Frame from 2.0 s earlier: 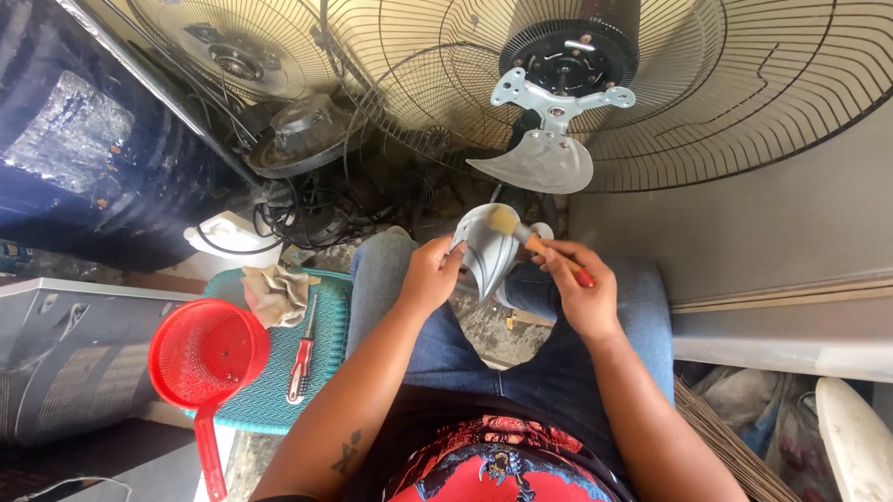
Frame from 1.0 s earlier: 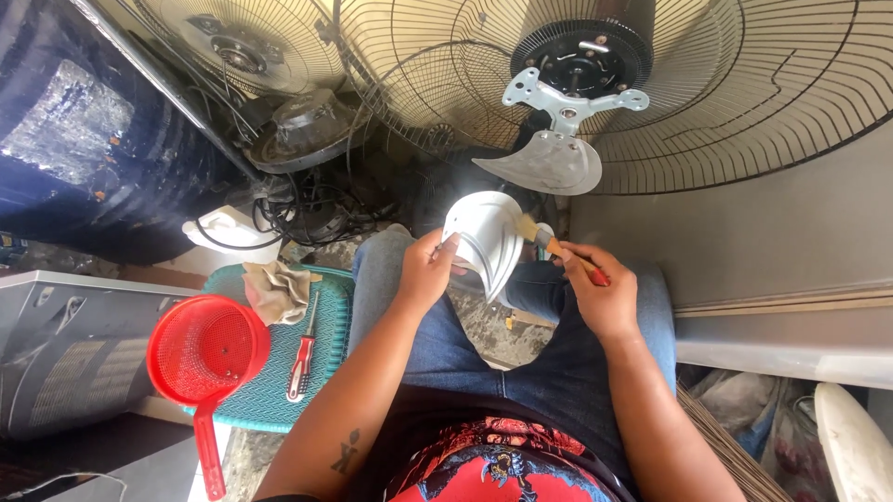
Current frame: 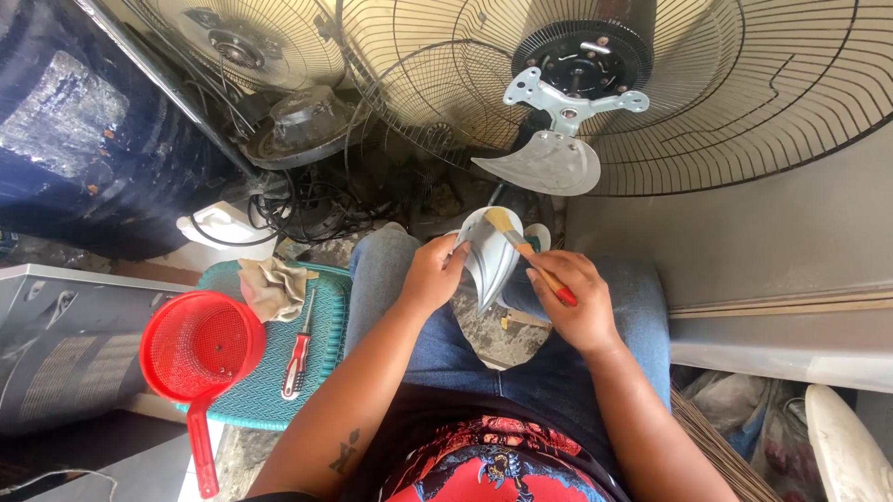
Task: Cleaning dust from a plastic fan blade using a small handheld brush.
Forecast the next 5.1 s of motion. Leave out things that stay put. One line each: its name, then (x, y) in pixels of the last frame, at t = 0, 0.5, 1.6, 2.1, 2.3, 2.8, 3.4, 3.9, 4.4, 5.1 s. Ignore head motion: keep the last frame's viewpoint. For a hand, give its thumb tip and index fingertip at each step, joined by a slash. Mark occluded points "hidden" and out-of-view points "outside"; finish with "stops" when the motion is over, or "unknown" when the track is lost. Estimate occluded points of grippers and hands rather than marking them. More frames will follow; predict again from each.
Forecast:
curved silver-white fan blade: (490, 254) (490, 252) (478, 232) (477, 232) (476, 231) (481, 238) stops
small brush with red-tipped wooden handle: (532, 257) (539, 253) (545, 274) (542, 273) (546, 271) (549, 268) (555, 258) (558, 257) (556, 264) (554, 265)
left hand: (461, 245)/(466, 242) (468, 246)/(471, 239) (441, 230)/(445, 220) (441, 230)/(444, 220) (439, 229)/(443, 219) (450, 233)/(451, 224) stops
right hand: (532, 273)/(532, 258) (539, 270)/(539, 253) (544, 274)/(540, 272) (545, 270)/(538, 272) (550, 267)/(543, 269) (553, 267)/(547, 268) (559, 257)/(556, 261) (564, 257)/(561, 259) (559, 263)/(555, 267) (555, 264)/(552, 262)

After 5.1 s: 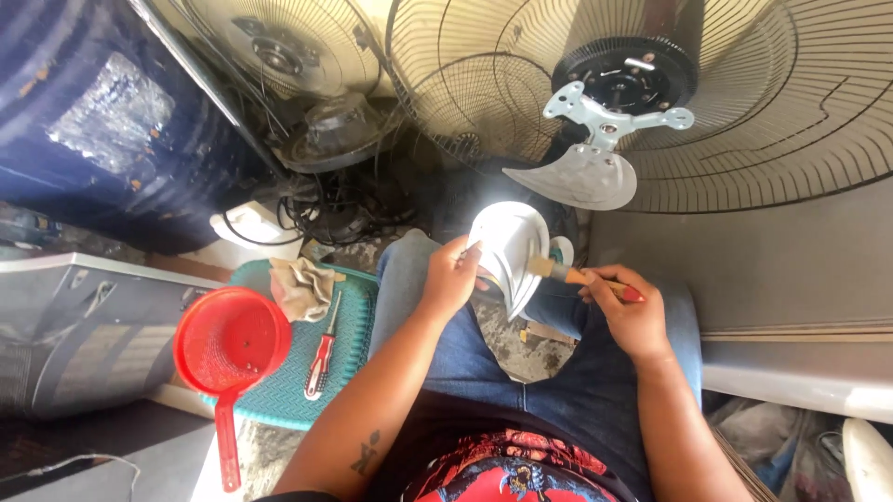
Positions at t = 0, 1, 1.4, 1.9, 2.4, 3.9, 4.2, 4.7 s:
curved silver-white fan blade: (509, 251) (512, 252) (515, 257) (521, 270) (524, 272) (525, 269) (524, 266) (523, 261)
small brush with red-tipped wooden handle: (585, 279) (577, 279) (580, 269) (572, 268) (553, 282) (574, 266) (583, 262) (582, 263)
left hand: (482, 243)/(483, 235) (482, 246)/(486, 240) (487, 248)/(488, 241) (501, 259)/(501, 267) (506, 259)/(508, 268) (504, 261)/(501, 269) (506, 255)/(502, 271) (497, 252)/(497, 247)
right hand: (586, 278)/(582, 276) (576, 282)/(574, 274) (577, 276)/(577, 266) (569, 280)/(569, 268) (556, 290)/(550, 275) (592, 267)/(578, 265) (600, 262)/(588, 255) (587, 267)/(576, 268)

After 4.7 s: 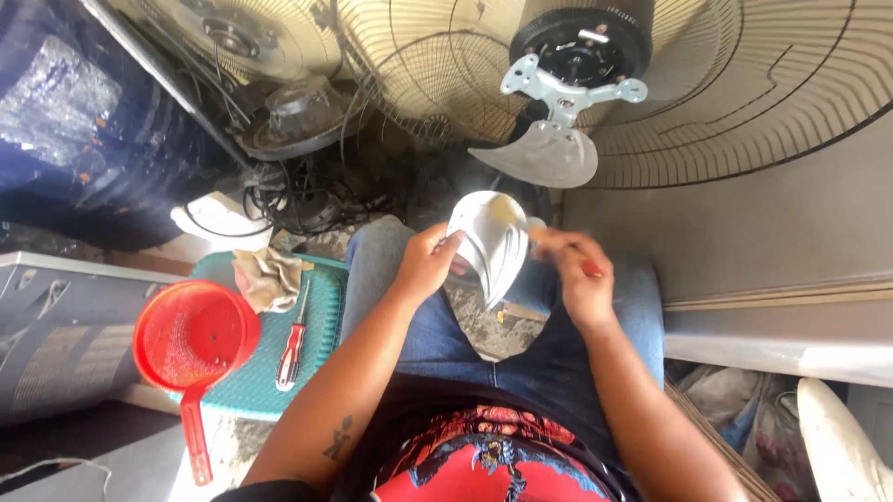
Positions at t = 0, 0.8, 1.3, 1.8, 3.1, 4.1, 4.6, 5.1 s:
small brush with red-tipped wooden handle: (546, 240) (518, 255) (517, 253) (542, 242) (523, 256) (530, 253) (522, 253) (520, 255)
left hand: (464, 233)/(464, 228) (458, 223)/(468, 221) (458, 219)/(467, 221) (452, 218)/(460, 216) (454, 223)/(454, 218) (456, 231)/(461, 238) (454, 231)/(459, 246) (457, 232)/(455, 249)
right hand: (551, 244)/(540, 246) (518, 261)/(521, 254) (519, 259)/(523, 254) (539, 246)/(536, 241) (524, 261)/(523, 256) (531, 255)/(533, 251) (526, 262)/(527, 255) (524, 263)/(527, 256)

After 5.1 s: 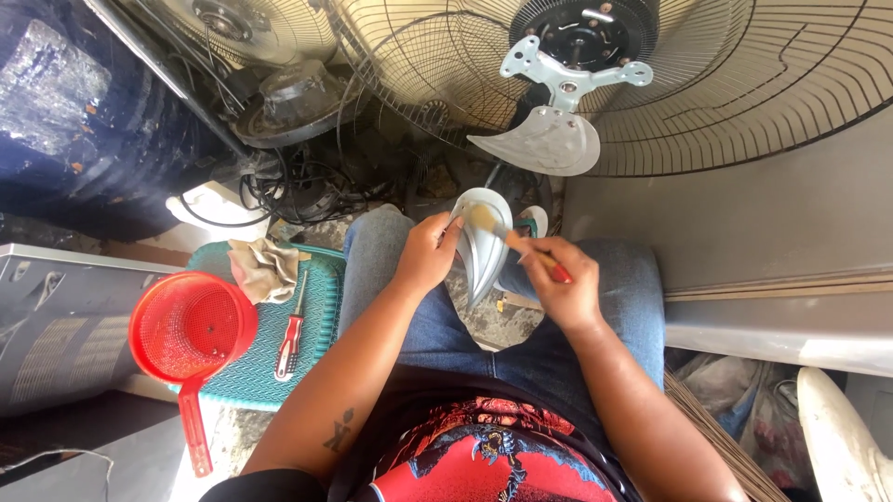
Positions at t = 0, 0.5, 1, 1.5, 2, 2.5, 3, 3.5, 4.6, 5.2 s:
curved silver-white fan blade: (481, 243) (482, 243) (481, 243) (483, 241) (481, 242) (482, 244) (482, 241) (482, 241) (479, 236) (494, 220)
small brush with red-tipped wooden handle: (520, 245) (518, 249) (520, 245) (521, 239) (519, 241) (514, 248) (524, 242) (525, 242) (524, 243) (554, 247)
left hand: (456, 222)/(454, 239) (457, 220)/(456, 239) (456, 221)/(456, 239) (457, 222)/(454, 242) (458, 222)/(452, 243) (457, 220)/(452, 244) (467, 220)/(454, 245) (463, 224)/(452, 247) (454, 220)/(459, 233) (468, 210)/(471, 216)
right hand: (524, 253)/(527, 246) (519, 257)/(522, 249) (519, 253)/(524, 246) (529, 250)/(532, 242) (519, 249)/(523, 242) (517, 257)/(519, 249) (526, 245)/(529, 243) (527, 249)/(530, 244) (527, 254)/(530, 244) (553, 260)/(555, 250)

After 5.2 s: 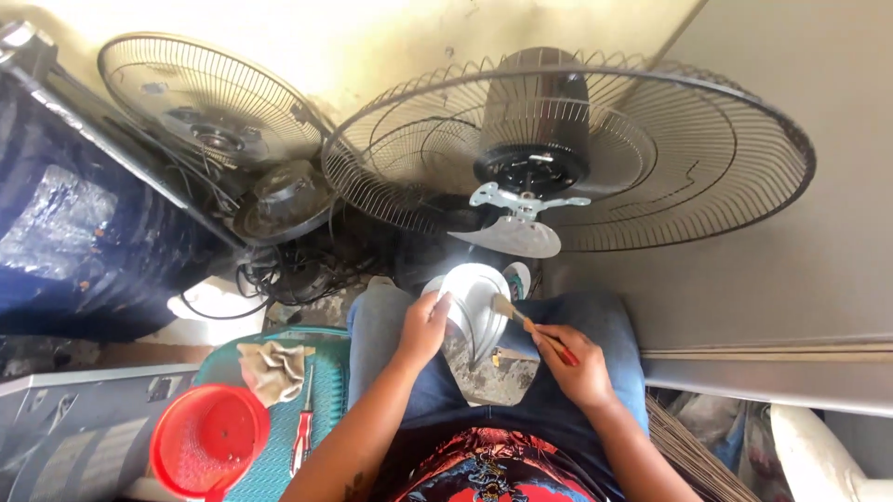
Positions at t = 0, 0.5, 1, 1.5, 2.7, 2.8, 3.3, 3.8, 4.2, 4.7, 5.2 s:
curved silver-white fan blade: (477, 305) (481, 314) (475, 307) (475, 311) (470, 325) (470, 329) (463, 306) (461, 299) (460, 310) (463, 302) (464, 301)
small brush with red-tipped wooden handle: (532, 328) (489, 316) (520, 317) (505, 322) (523, 313) (509, 309) (504, 320) (511, 343) (460, 309) (507, 335) (510, 357)
left hand: (453, 299)/(456, 302) (461, 296)/(461, 296) (453, 294)/(456, 298) (450, 298)/(455, 302) (451, 311)/(449, 318) (450, 312)/(451, 313) (439, 295)/(444, 295) (425, 296)/(428, 290) (439, 305)/(440, 300) (442, 295)/(444, 289) (443, 295)/(441, 289)
right hand: (533, 339)/(533, 330) (486, 333)/(489, 319) (516, 326)/(516, 320) (501, 340)/(499, 327) (519, 318)/(520, 313) (498, 318)/(501, 310) (501, 338)/(502, 323) (516, 351)/(517, 344) (472, 332)/(468, 322) (506, 352)/(509, 342) (507, 364)/(509, 362)

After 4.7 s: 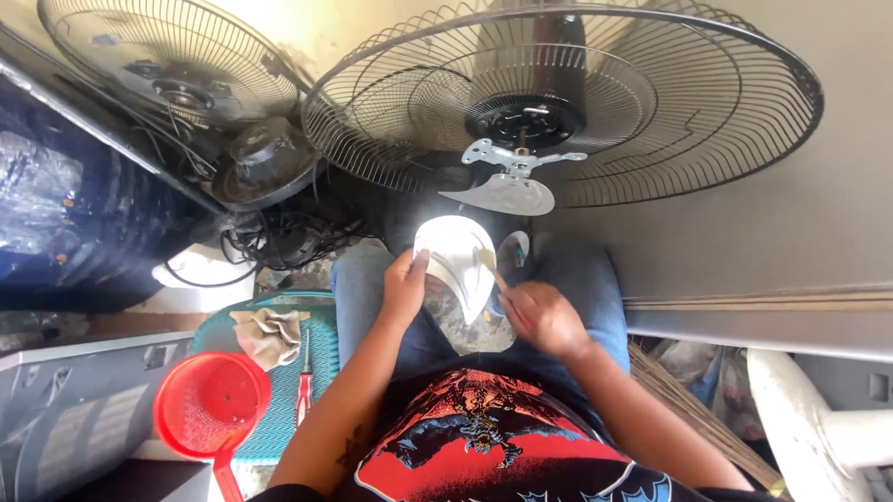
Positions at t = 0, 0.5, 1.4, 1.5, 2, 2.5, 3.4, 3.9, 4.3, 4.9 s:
curved silver-white fan blade: (459, 259) (460, 259) (461, 259) (462, 260) (464, 266) (463, 264) (424, 242) (450, 243) (444, 253) (394, 306)
small brush with red-tipped wooden handle: (504, 290) (507, 311) (520, 282) (516, 267) (485, 264) (478, 270) (525, 319) (540, 341) (606, 312) (595, 309)
left hand: (437, 253)/(439, 247) (439, 253)/(436, 247) (424, 252)/(428, 246) (426, 254)/(429, 248) (437, 258)/(440, 257) (431, 257)/(436, 254) (374, 260)/(377, 248) (398, 260)/(408, 247) (386, 259)/(403, 248) (449, 264)/(482, 258)
right hand: (502, 306)/(506, 296) (504, 318)/(506, 316) (518, 289)/(520, 283) (512, 280)/(514, 272) (486, 274)/(485, 264) (480, 288)/(481, 275) (539, 345)/(529, 332) (552, 363)/(543, 356) (628, 321)/(618, 314) (615, 325)/(612, 313)

